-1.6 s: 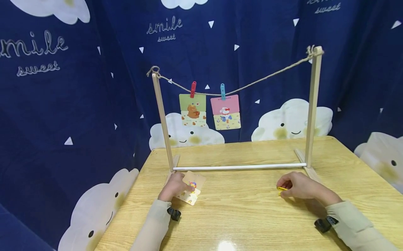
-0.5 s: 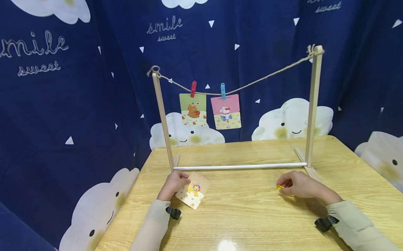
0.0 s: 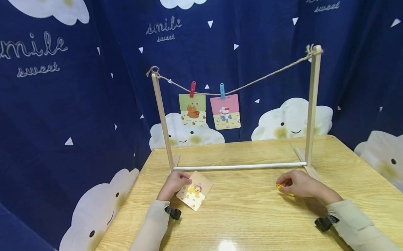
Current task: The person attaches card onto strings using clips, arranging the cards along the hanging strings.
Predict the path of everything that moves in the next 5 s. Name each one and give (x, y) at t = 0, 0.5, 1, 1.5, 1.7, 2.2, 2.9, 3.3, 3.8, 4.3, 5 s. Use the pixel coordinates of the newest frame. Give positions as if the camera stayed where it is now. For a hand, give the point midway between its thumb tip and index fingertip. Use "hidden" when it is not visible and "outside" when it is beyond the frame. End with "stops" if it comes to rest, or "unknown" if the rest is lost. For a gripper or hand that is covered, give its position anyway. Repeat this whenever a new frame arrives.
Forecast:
tan and yellow lion card: (195, 190) (196, 189) (196, 187) (198, 185) (198, 184) (199, 182) (201, 179) (203, 178) (209, 176) (216, 172) (225, 165)
yellow clothespin: (283, 189) (284, 190) (284, 190) (284, 190) (284, 190) (281, 186) (280, 183) stops
left hand: (193, 180) (193, 179) (193, 177) (194, 175) (194, 174) (194, 172) (196, 170) (198, 169) (202, 167) (208, 165) (217, 157)
right hand: (279, 188) (279, 188) (279, 188) (279, 188) (279, 187) (277, 184) (276, 179) stops

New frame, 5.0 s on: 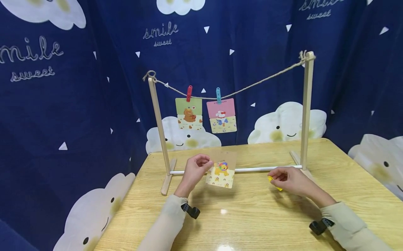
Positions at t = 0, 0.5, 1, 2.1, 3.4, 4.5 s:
tan and yellow lion card: (222, 169) (229, 160) (233, 150) (247, 128) (258, 114) (260, 112)
yellow clothespin: (275, 183) (275, 183) (275, 183) (275, 183) (268, 162) (257, 77)
left hand: (214, 161) (219, 153) (224, 144) (237, 125) (247, 112) (249, 110)
right hand: (272, 179) (271, 179) (271, 178) (272, 178) (267, 159) (258, 72)

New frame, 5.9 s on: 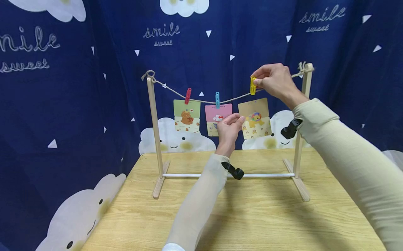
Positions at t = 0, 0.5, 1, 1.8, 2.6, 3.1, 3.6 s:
yellow clothespin: (253, 86) (254, 87) (254, 90) (253, 93) stops
left hand: (245, 116) (245, 114) (246, 114) (247, 113) (247, 113) (242, 114) (233, 118)
right hand: (254, 79) (255, 82) (254, 84) (254, 87) stops

